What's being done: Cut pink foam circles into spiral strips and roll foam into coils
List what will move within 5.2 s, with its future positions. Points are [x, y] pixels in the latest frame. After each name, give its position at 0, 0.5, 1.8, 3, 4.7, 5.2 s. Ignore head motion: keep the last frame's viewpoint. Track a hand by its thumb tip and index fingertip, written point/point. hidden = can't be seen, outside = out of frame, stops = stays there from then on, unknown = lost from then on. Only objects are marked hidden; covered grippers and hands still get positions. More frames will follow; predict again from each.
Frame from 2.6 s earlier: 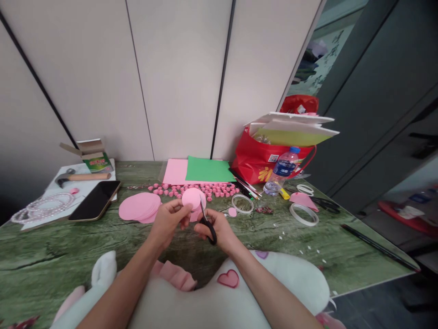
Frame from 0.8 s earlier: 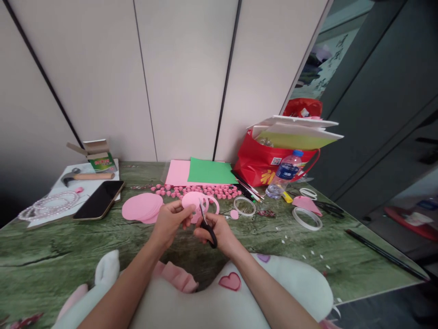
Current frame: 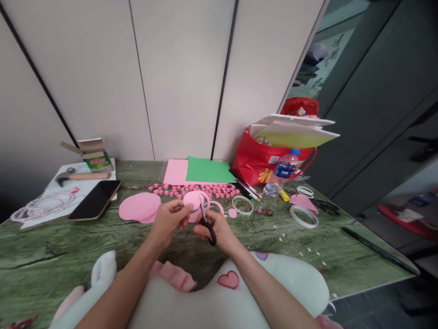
black-handled scissors: [206, 223] [205, 223] [206, 223] [207, 223] [226, 211] [229, 210]
pink foam spiral circle: [195, 202] [194, 200] [196, 200] [197, 202] [201, 217] [203, 218]
small pink foam teardrop piece: hidden hidden hidden hidden [193, 225] [204, 229]
left hand: [195, 205]/[190, 212] [196, 206]/[192, 214] [192, 203]/[189, 211] [196, 206]/[193, 212] [195, 226]/[187, 233] [205, 229]/[199, 239]
right hand: [193, 233]/[199, 224] [192, 233]/[198, 226] [193, 231]/[198, 225] [194, 232]/[199, 222] [216, 206]/[220, 203] [220, 203]/[223, 202]

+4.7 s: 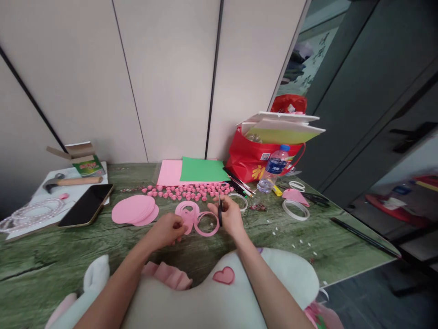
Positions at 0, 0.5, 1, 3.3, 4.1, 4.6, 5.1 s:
black-handled scissors: [220, 209] [223, 209] [212, 217] [214, 210] [213, 210] [206, 208] [208, 195]
pink foam spiral circle: [195, 218] [185, 215] stops
pink foam circle: [131, 210] [131, 210] [131, 210] hidden hidden [170, 186] [190, 186]
small pink foam teardrop piece: [187, 226] [198, 229] [186, 241] [243, 221] stops
left hand: [189, 226]/[181, 234] [198, 229]/[193, 239] [184, 244]/[177, 247] unknown
right hand: [209, 205]/[214, 202] [214, 202]/[217, 201] [214, 223]/[210, 213] [207, 208]/[209, 203] [202, 208]/[205, 202] [194, 212]/[198, 203] [194, 196]/[199, 190]

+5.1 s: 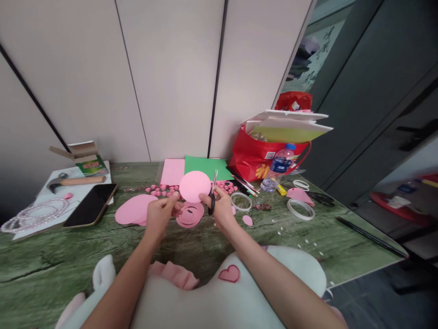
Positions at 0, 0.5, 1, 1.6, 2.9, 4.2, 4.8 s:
black-handled scissors: [213, 196] [207, 201] [200, 215] stops
pink foam circle: [195, 186] [188, 192] [179, 188] [178, 191] [180, 193] [182, 192] [181, 190]
left hand: [181, 196]/[182, 204] [188, 200]/[185, 207] [186, 200]/[185, 205] [188, 203]/[189, 209] [190, 204]/[188, 214] [192, 204]/[188, 214] [189, 201]/[184, 215]
right hand: [200, 196]/[204, 191] [196, 205]/[198, 199] [187, 225]/[188, 214] [188, 223]/[190, 212] [186, 222]/[193, 212] [186, 221]/[194, 212] [187, 218]/[194, 213]

